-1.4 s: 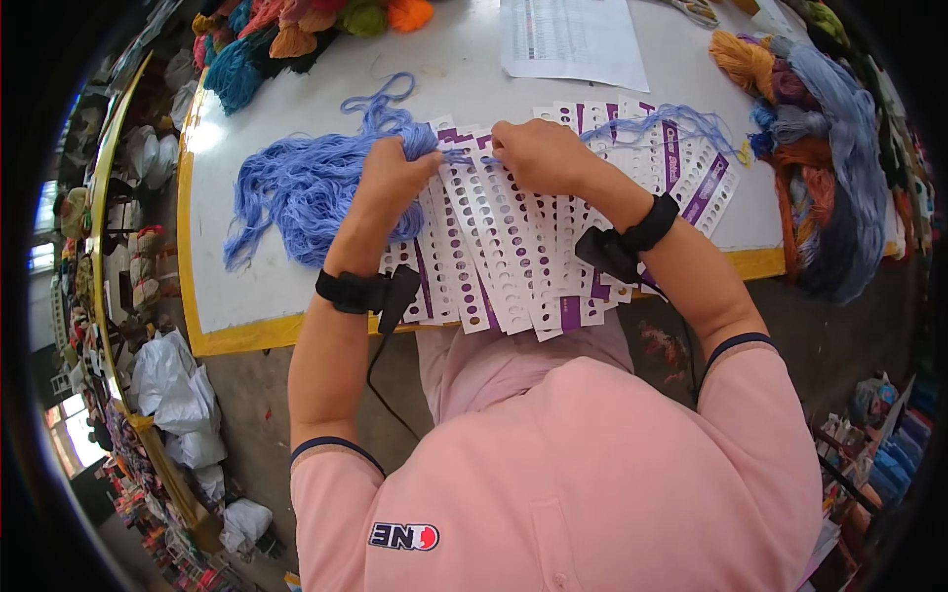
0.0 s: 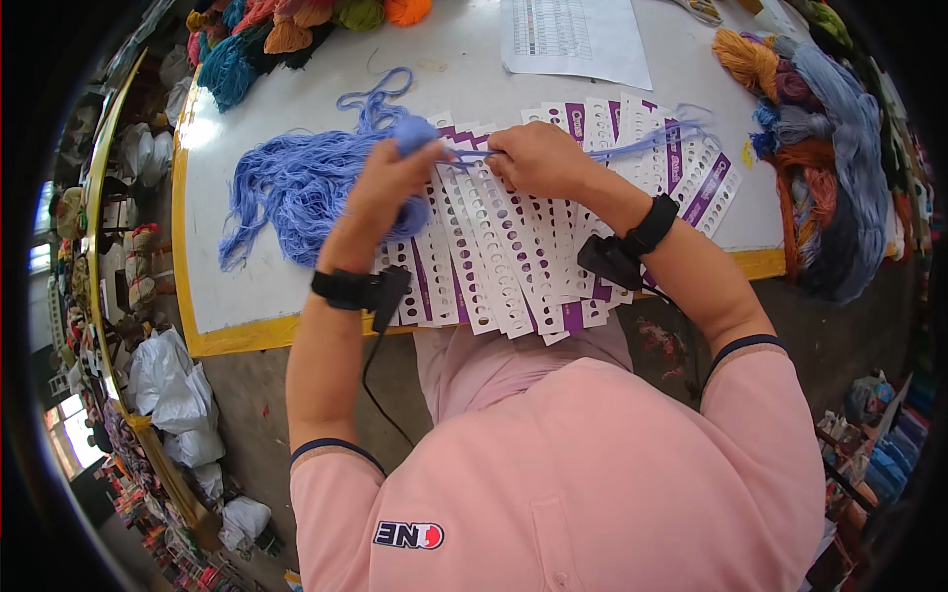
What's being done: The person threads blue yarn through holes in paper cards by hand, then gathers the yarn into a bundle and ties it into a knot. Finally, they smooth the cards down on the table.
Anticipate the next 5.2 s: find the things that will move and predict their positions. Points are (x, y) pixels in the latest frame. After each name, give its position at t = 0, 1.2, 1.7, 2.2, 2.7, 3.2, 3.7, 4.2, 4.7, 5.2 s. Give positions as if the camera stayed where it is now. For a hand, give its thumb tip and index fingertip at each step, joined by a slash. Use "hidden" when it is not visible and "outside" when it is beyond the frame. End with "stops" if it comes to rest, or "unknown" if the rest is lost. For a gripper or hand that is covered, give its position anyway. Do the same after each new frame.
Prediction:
blue yarn bundle: (315, 186) (318, 206) (319, 205) (318, 205) (314, 189) (318, 215) (302, 198) (327, 191) stops
blue yarn strand: hidden hidden hidden hidden (438, 198) (557, 106) (581, 209) (578, 207) (577, 209) (569, 211)
left hand: (437, 151)/(440, 154) (400, 147)/(439, 141) (409, 149)/(445, 133) (396, 153)/(434, 135) (334, 157)/(357, 168) (159, 269)/(168, 260) (286, 137)/(301, 126) (469, 150)/(479, 152) (472, 151)/(472, 156) (456, 142)/(456, 158)
right hand: (495, 162)/(504, 165) (453, 154)/(451, 167) (425, 161)/(426, 171) (440, 159)/(436, 164) (447, 176)/(452, 186) (737, 60)/(746, 76) (580, 106)/(576, 118) (499, 143)/(505, 147) (500, 143)/(503, 147) (498, 153)/(507, 150)

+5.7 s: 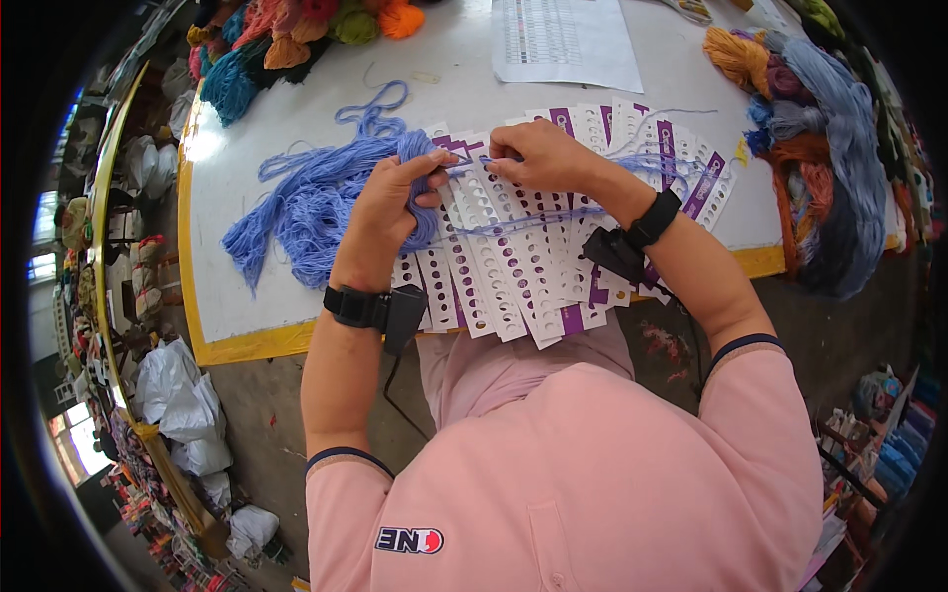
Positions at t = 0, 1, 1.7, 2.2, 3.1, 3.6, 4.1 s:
blue yarn bundle: (329, 200) (321, 211) (256, 224) (313, 200) (301, 208) stops
white and purple punched paper cards: (541, 229) (537, 234) (529, 236) (532, 226) (532, 211) (534, 208) (537, 216)
blue yarn strand: (563, 216) (465, 239) (389, 199) hidden hidden hidden hidden
left hand: (443, 151)/(448, 160) (290, 181)/(293, 194) (332, 170)/(342, 150) (429, 208)/(433, 170) (381, 253)/(390, 217) (394, 205)/(401, 212) (405, 200)/(397, 195)
right hand: (491, 164)/(500, 161) (473, 162)/(481, 182) (461, 184)/(464, 184) (528, 332)/(492, 271) (492, 331)/(468, 261) (497, 249)/(492, 189) (501, 261)/(479, 206)

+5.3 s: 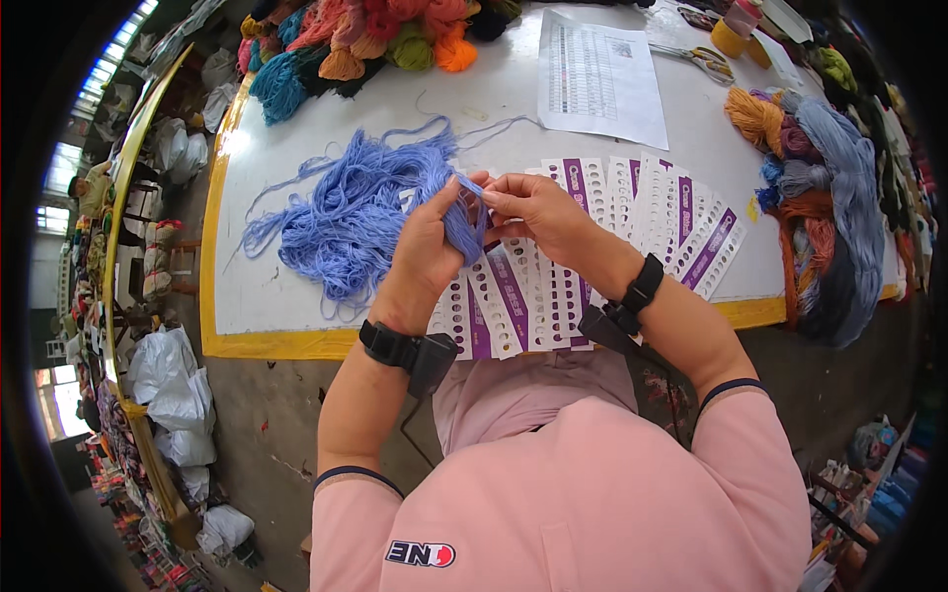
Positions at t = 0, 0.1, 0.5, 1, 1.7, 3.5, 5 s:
blue yarn bundle: (355, 215) (356, 216) (360, 220) (358, 219) (355, 219) (295, 254) (352, 209)
blue yarn strand: hidden hidden hidden hidden (483, 233) (722, 179) (660, 157)
left hand: (458, 184)/(486, 179) (466, 192)/(484, 182) (471, 204)/(482, 182) (480, 206)/(479, 177) (439, 213)/(459, 201) (107, 194)/(110, 193) (488, 197)/(491, 199)
right hand: (486, 197)/(484, 202) (491, 200)/(490, 206) (505, 195)/(503, 203) (504, 196)/(497, 212) (503, 215)/(507, 233) (847, 117)/(836, 95) (500, 191)/(504, 191)

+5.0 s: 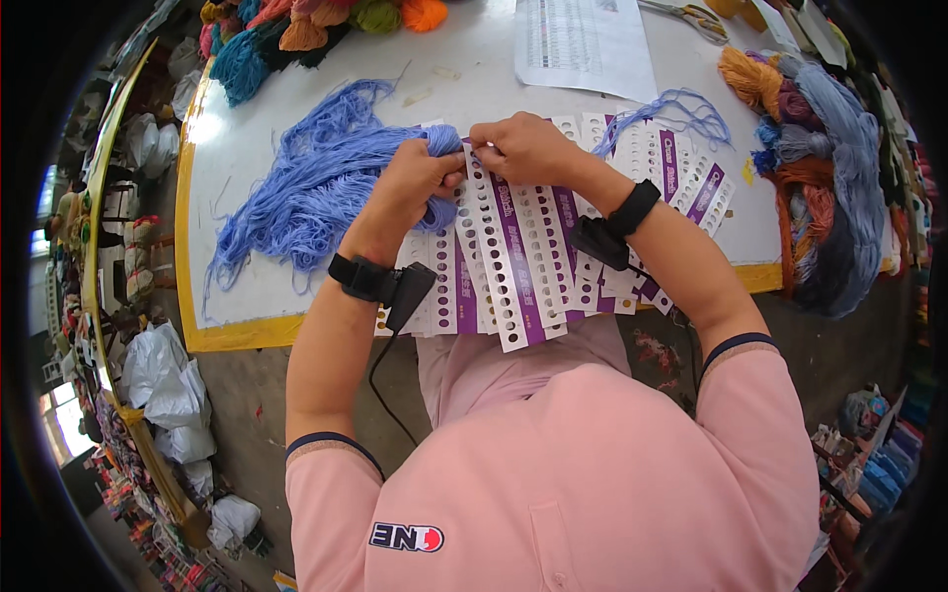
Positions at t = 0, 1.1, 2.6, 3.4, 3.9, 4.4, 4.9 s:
blue yarn bundle: (318, 185) (319, 179) (309, 206) (312, 204) (312, 204) (311, 203) (300, 201)
left hand: (464, 160)/(467, 163) (471, 164)/(467, 163) (411, 160)/(441, 148) (438, 176)/(438, 150) (442, 180)/(438, 149) (441, 189)/(439, 150) (325, 178)/(349, 159)
right hand: (477, 154)/(482, 154) (483, 145)/(489, 165) (450, 169)/(448, 177) (468, 169)/(464, 179) (474, 167)/(467, 179) (483, 158)/(476, 170) (517, 157)/(514, 179)

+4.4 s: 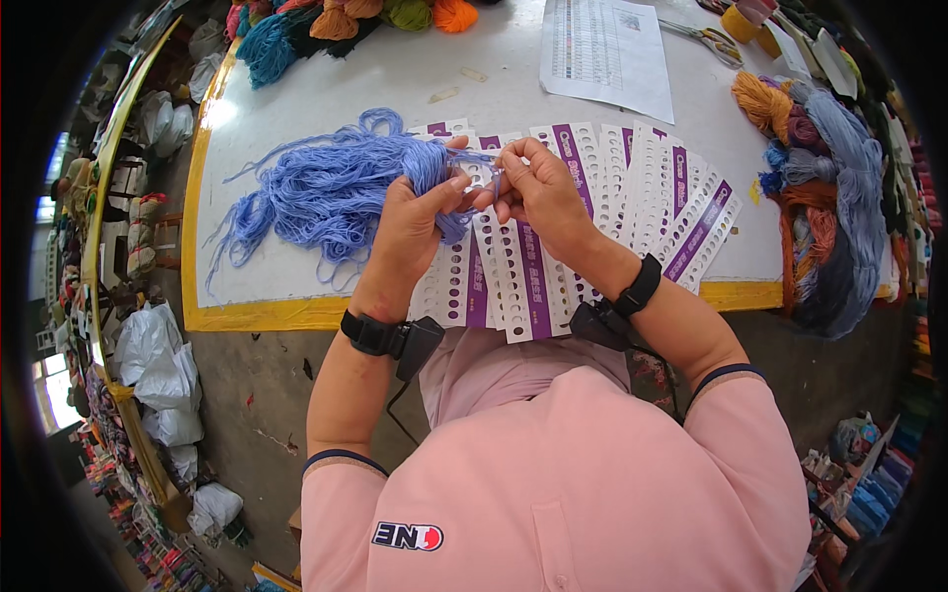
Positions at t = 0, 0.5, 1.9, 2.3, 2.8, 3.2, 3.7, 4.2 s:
blue yarn bundle: (333, 185) (322, 182) (351, 162) stops
white and purple punched paper cards: (551, 244) (551, 244) (572, 238) stops
blue yarn strand: hidden (486, 152) (689, 165) (683, 163) (680, 172) stops
left hand: (464, 183)/(463, 146) (349, 162)/(374, 147) (522, 166)/(518, 169) (516, 166)/(522, 165) (492, 165)/(487, 171) (486, 151)/(489, 155) (488, 149)/(494, 161) (489, 136)/(488, 159)
right hand: (505, 158)/(498, 169) (541, 158)/(535, 179) (538, 156)/(540, 159) (533, 165)/(532, 161) (533, 165)/(538, 165) (528, 177)/(536, 169) (528, 177)/(535, 169) (526, 176)/(524, 157)

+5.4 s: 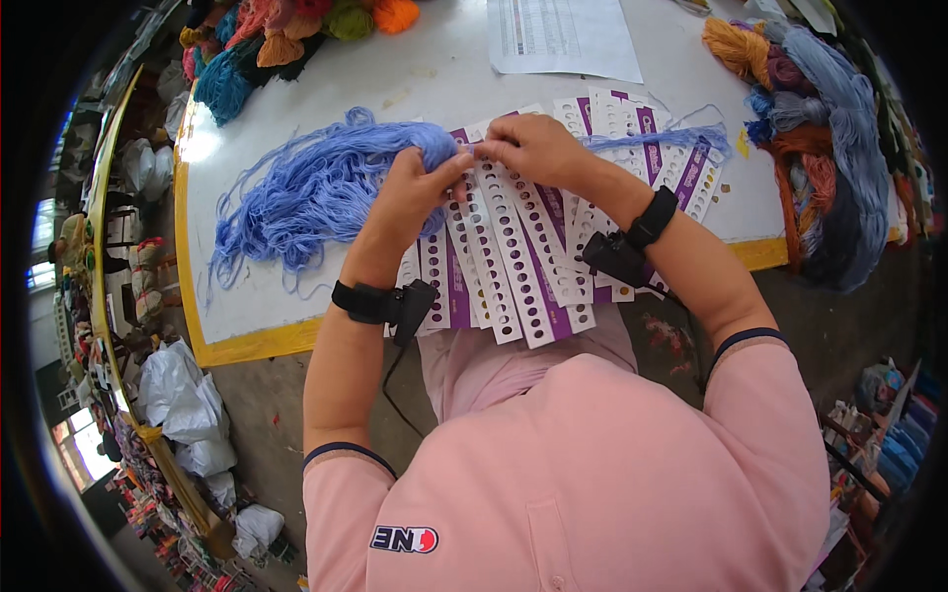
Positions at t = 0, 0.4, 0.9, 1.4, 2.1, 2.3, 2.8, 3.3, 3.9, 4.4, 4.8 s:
blue yarn bundle: (314, 185) (327, 181) (276, 201) (299, 201) (295, 204) (296, 204) (285, 207) (300, 201) (279, 231) (310, 190) (321, 189)
blue yarn strand: (652, 138) (444, 154) (430, 160) hidden hidden hidden hidden hidden hidden hidden hidden
blue yarn strand: hidden hidden hidden hidden hidden hidden (437, 211) (627, 98) (715, 189) (670, 150) (676, 149)
left hand: (463, 153)/(469, 160) (337, 137)/(332, 146) (332, 144)/(361, 139) (396, 152)/(426, 140) (420, 179)/(429, 151) (422, 180)/(427, 154) (348, 181)/(359, 152) (131, 281)/(136, 275) (113, 265)/(121, 260) (447, 119)/(463, 126) (496, 145)/(489, 158)
right hand: (486, 151)/(496, 155) (495, 149)/(503, 159) (483, 157)/(487, 160) (434, 167)/(436, 173) (456, 161)/(454, 172) (451, 163)/(451, 174) (456, 175)/(457, 185) (806, 79)/(809, 88) (908, 166)/(901, 154) (525, 151)/(527, 155) (523, 137)/(526, 142)

